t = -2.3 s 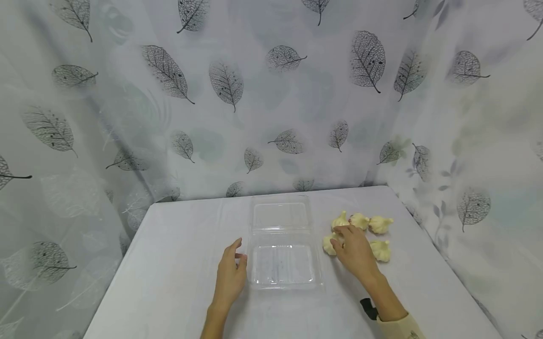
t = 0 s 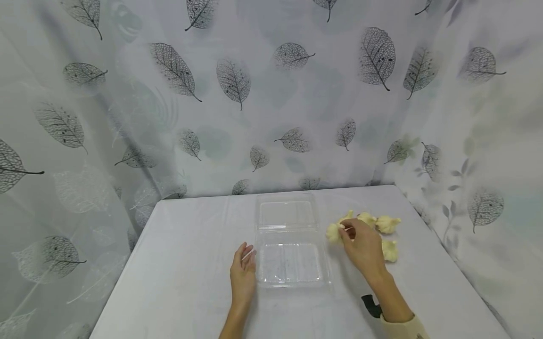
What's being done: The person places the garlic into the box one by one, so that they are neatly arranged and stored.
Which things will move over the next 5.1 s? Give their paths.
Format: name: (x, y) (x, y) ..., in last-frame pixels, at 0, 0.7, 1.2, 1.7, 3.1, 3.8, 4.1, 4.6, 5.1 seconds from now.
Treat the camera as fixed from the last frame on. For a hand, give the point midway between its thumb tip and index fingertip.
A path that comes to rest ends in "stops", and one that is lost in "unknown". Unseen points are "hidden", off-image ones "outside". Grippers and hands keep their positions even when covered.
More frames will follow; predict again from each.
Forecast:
garlic bulb: (335, 233) (320, 234) (312, 237) (308, 243) (308, 248) stops
right hand: (343, 228) (328, 229) (319, 231) (316, 235) (312, 240) (314, 237) (318, 236) (329, 235) (344, 234)

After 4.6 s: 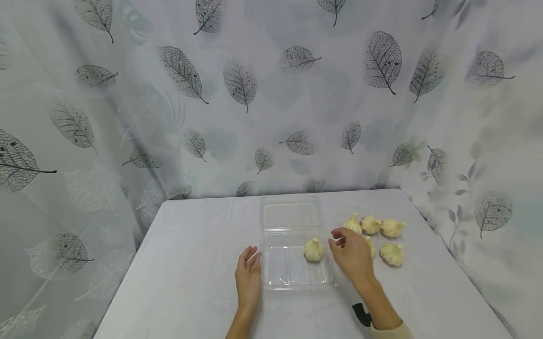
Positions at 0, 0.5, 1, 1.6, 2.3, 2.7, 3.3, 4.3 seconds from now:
garlic bulb: (370, 248) (370, 248) (370, 248) (370, 248) (362, 251) (362, 250) (358, 246) (346, 238)
right hand: (334, 238) (348, 237) (357, 239) (369, 238) (370, 240) (370, 240) (367, 236) (354, 231)

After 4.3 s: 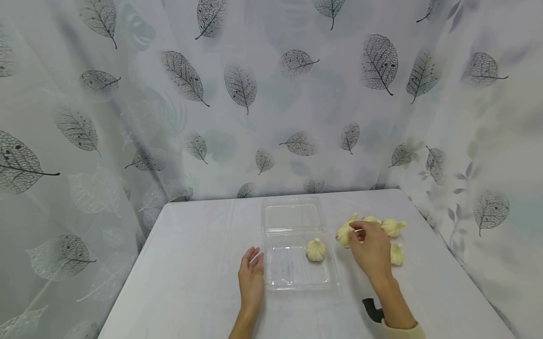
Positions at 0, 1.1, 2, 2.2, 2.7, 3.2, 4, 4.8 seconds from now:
garlic bulb: (345, 235) (326, 234) (311, 236) (307, 238) (300, 241) (296, 245) (293, 250) (292, 251)
right hand: (354, 230) (333, 229) (317, 232) (313, 234) (305, 237) (300, 241) (297, 247) (295, 247)

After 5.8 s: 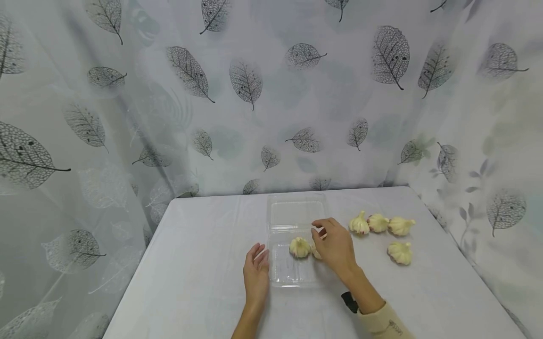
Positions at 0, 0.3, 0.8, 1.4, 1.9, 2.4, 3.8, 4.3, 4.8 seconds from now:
garlic bulb: (359, 225) (359, 225) (359, 225) (359, 225) (359, 225) (356, 227) (349, 221) (342, 221) (333, 222)
right hand: (315, 229) (328, 221) (353, 211) (364, 209) (366, 212) (363, 214) (358, 208) (351, 208) (343, 210)

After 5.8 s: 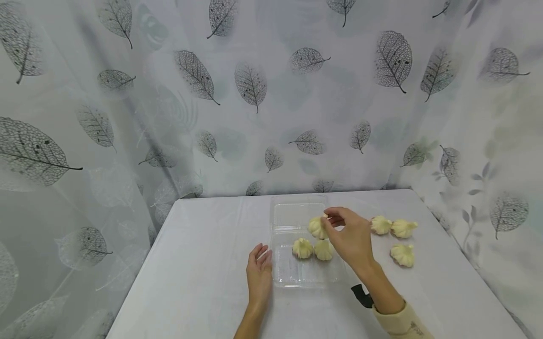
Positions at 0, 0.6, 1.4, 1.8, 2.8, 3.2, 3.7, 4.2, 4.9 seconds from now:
garlic bulb: (318, 227) (304, 231) (288, 240) (284, 243) (281, 248) stops
right hand: (326, 217) (311, 221) (293, 229) (289, 232) (283, 240) (285, 239) (286, 238) (292, 236) (317, 230)

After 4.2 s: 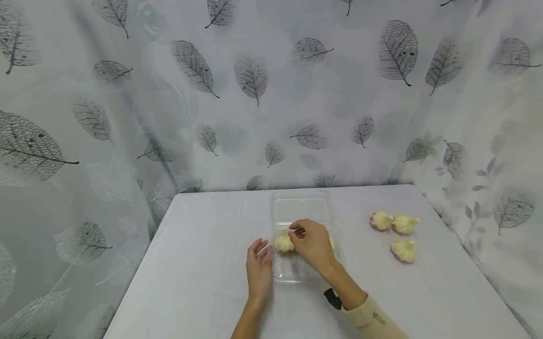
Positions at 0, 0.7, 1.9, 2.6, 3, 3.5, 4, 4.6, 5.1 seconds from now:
garlic bulb: (381, 221) (381, 221) (381, 221) (381, 221) (380, 222) (379, 220) (375, 218) (366, 216) (361, 221)
right hand: (292, 232) (318, 225) (380, 213) (394, 215) (391, 217) (392, 215) (387, 214) (380, 214) (376, 218)

